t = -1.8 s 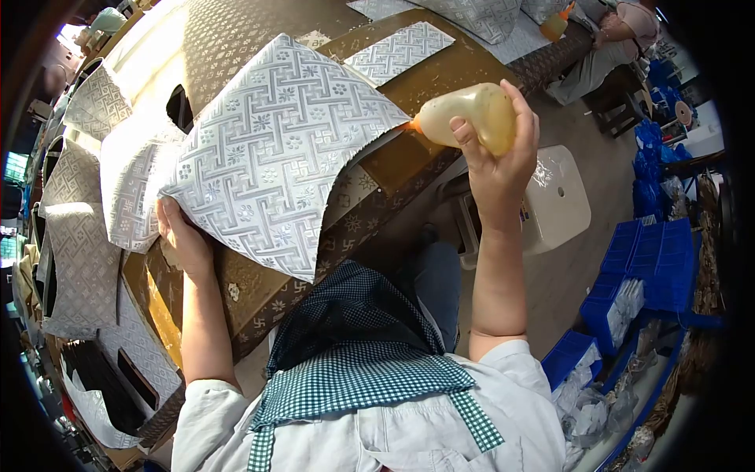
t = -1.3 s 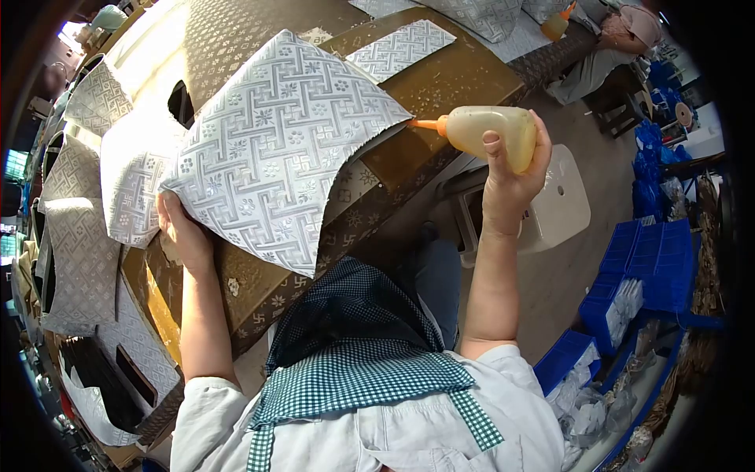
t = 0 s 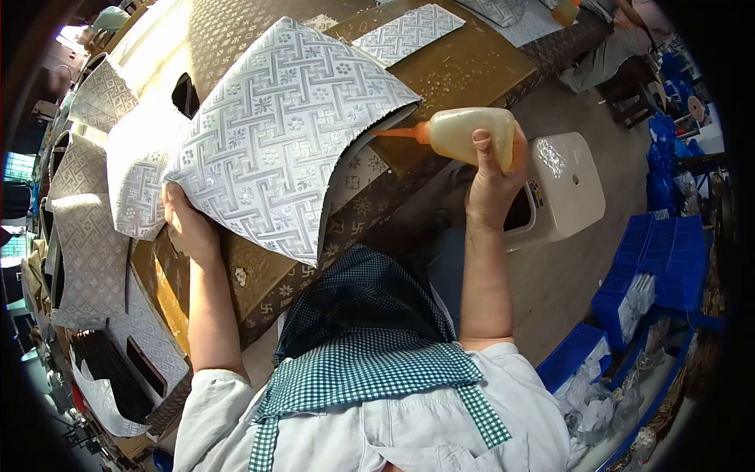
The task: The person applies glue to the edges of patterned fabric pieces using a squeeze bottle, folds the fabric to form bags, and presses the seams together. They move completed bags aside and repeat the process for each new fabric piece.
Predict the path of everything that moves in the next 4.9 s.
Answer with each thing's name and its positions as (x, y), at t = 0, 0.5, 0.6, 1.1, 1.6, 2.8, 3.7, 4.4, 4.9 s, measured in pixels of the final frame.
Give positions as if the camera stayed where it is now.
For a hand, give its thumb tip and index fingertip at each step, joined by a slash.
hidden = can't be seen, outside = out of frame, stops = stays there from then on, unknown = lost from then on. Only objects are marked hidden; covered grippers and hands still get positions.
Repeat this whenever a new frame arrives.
glue squeeze bottle with orange nozzle: (467, 135) (442, 150) (438, 154) (427, 174) (419, 199) (444, 206) (442, 221) (471, 154) (465, 169)
silver patterned fabric bag: (281, 137) (282, 138) (280, 137) (284, 139) (288, 142) (257, 151) (277, 130) (247, 160) (243, 184)
left hand: (169, 183)/(185, 170) (169, 185)/(189, 173) (170, 185)/(189, 173) (163, 186)/(146, 161) (265, 42)/(259, 20) (97, 110)/(83, 83) (125, 34)/(124, 25) (126, 206)/(121, 179) (139, 260)/(137, 226)
right hand: (483, 131)/(502, 119) (454, 147)/(476, 129) (451, 152)/(471, 133) (443, 171)/(457, 146) (437, 196)/(448, 167) (452, 212)/(492, 172) (461, 224)/(485, 195) (480, 156)/(515, 136) (474, 177)/(509, 151)

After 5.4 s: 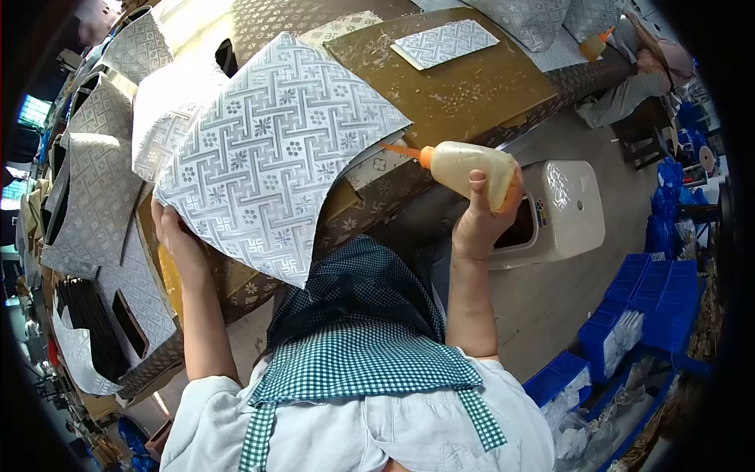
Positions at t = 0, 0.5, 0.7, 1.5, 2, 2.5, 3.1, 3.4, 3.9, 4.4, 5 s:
glue squeeze bottle with orange nozzle: (468, 170) (440, 177) (437, 179) (393, 219) (392, 235) (388, 246) (429, 245) (476, 236) (498, 194) (489, 205) (486, 208)
silver patterned fabric bag: (274, 153) (271, 158) (273, 157) (267, 160) (268, 163) (271, 165) (288, 156) (293, 120) (359, 86) (355, 91) (354, 93)
left hand: (165, 203)/(172, 180) (159, 202)/(175, 186) (160, 201)/(177, 187) (159, 200)/(177, 183) (159, 200)/(178, 184) (159, 199)/(177, 184) (313, 41)/(310, 32) outside outside outside outside
right hand: (478, 173)/(507, 158) (452, 178)/(476, 161) (451, 178)/(474, 159) (404, 215)/(421, 184) (403, 236)/(419, 195) (403, 246)/(412, 207) (448, 249)/(453, 211) (500, 242)/(501, 209) (508, 199)/(542, 179) (496, 208)/(533, 190) (492, 212)/(529, 195)

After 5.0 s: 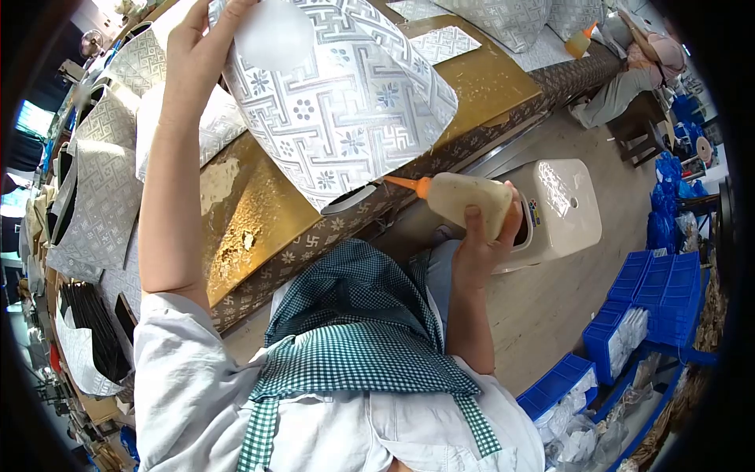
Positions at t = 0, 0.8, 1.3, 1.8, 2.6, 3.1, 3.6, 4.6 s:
glue squeeze bottle with orange nozzle: (466, 202) (536, 207) (539, 202) (494, 190) (362, 165) (325, 141) (315, 158) (280, 187)
silver patterned fabric bag: (336, 100) outside (468, 6) stops
silver patterned fabric bag: (215, 124) (215, 124) (215, 124) (180, 123) (179, 209) (189, 218) (193, 218) (196, 218)
left hand: (241, 2)/outside (264, 9)/(278, 5) (423, 28)/(423, 28) (147, 163)/(128, 166) (119, 267)/(127, 252) (114, 274)/(123, 258) (124, 276)/(136, 262) (127, 280)/(141, 262)
right hand: (471, 205)/(509, 187) (559, 219)/(561, 204) (563, 211)/(562, 201) (524, 201)/(518, 182) (365, 164)/(405, 129) (322, 140)/(363, 105) (315, 151)/(344, 121) (280, 180)/(301, 146)

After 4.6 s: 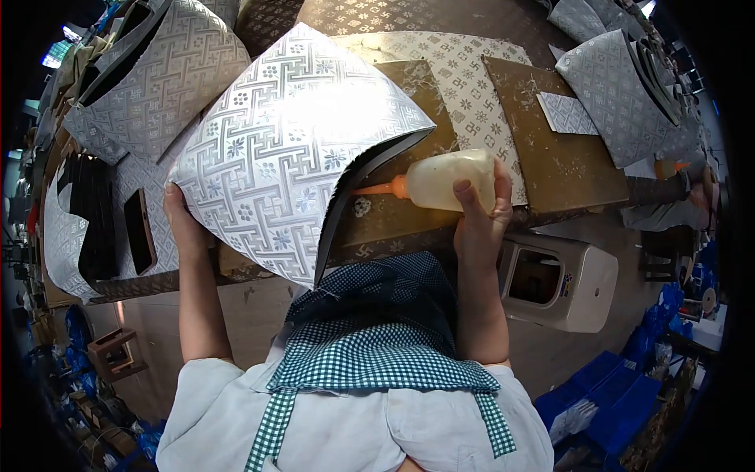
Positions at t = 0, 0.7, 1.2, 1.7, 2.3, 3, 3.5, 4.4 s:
glue squeeze bottle with orange nozzle: (447, 183) (415, 234) (420, 241) (431, 251) (517, 223) (495, 212) (476, 229) (519, 223)
silver patterned fabric bag: (289, 147) (290, 150) (293, 157) (299, 153) (328, 95) (350, 101) (358, 111) (290, 158)
left hand: (167, 184)/(191, 167) (169, 185)/(191, 168) (158, 172)/(172, 134) (331, 51)/(332, 33) (192, 12)/outside outside outside (177, 203)/(175, 177)
right hand: (463, 180)/(481, 154) (427, 235)/(442, 192) (427, 245)/(447, 202) (442, 257)/(460, 213) (536, 236)/(562, 203) (499, 216)/(538, 196) (481, 235)/(518, 213) (536, 234)/(557, 213)

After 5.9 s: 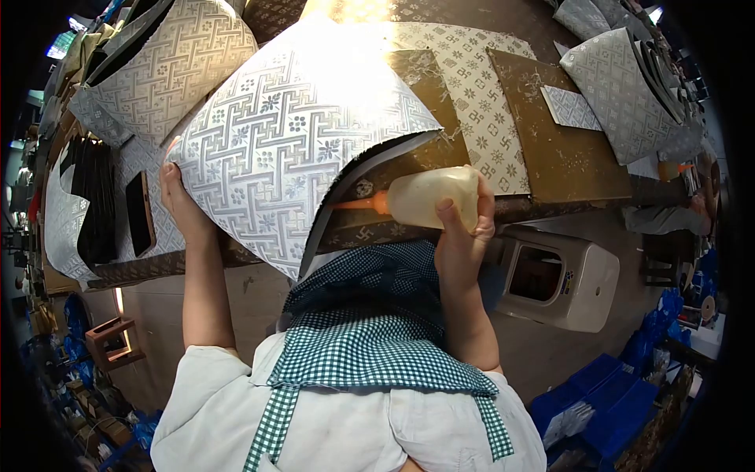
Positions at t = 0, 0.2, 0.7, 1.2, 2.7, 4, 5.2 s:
glue squeeze bottle with orange nozzle: (429, 198) (434, 204) (409, 222) (403, 240) (523, 207) (489, 189) (470, 201)
silver patterned fabric bag: (293, 142) (293, 140) (293, 133) (292, 136) (333, 56) (356, 72) (337, 65)
left hand: (168, 164)/(181, 143) (168, 163)/(181, 142) (174, 152)/(188, 140) (174, 151)/(188, 137) outside outside outside
right hand: (442, 200)/(464, 171) (449, 205)/(472, 174) (421, 225)/(446, 188) (415, 246)/(443, 203) (540, 217)/(567, 192) (500, 195)/(530, 174) (480, 208)/(520, 186)

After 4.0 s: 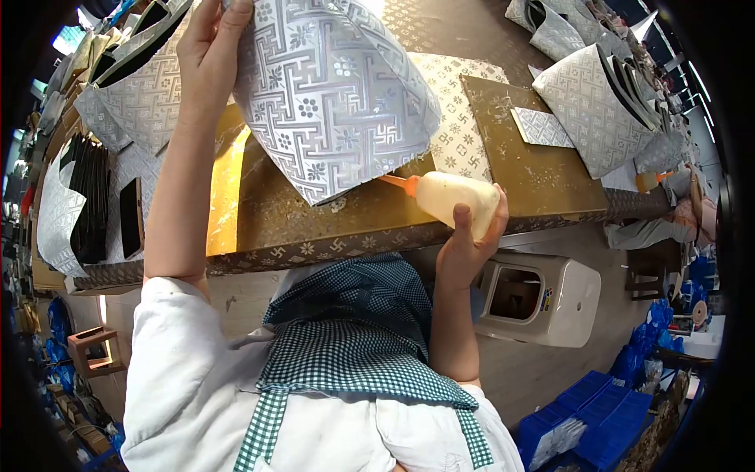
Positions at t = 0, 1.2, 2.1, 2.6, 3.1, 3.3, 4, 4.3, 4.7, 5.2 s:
glue squeeze bottle with orange nozzle: (453, 201) (435, 212) (548, 243) (576, 148) (575, 115) (538, 94) (501, 78) (539, 93) (570, 113) (550, 118)
silver patterned fabric bag: (590, 113) (590, 113) (590, 113) (590, 113) (590, 113) (590, 113) (588, 115) (584, 115) (598, 76) outside
silver patterned fabric bag: (334, 97) (318, 90) outside stops
silver patterned fabric bag: hidden hidden (632, 100) (632, 100) (632, 100) (632, 100) (632, 100) (626, 97) (624, 55) outside
left hand: (235, 11)/outside (223, 9)/(225, 3) (264, 46)/(274, 44) (278, 54)/(280, 55) (602, 124)/(578, 94) (550, 103)/(528, 75) (512, 82)/(491, 69) (548, 93)/(525, 79) (579, 118)/(558, 102) (562, 124)/(532, 105)
right hand: (461, 205)/(493, 187) (442, 217)/(482, 196) (569, 258)/(574, 240) (599, 153)/(582, 145) (598, 143)/(551, 141) (574, 148)/(555, 149) (617, 157)/(644, 164) (617, 148)/(631, 151) (633, 107)/(636, 101) (487, 15)/(486, 14)

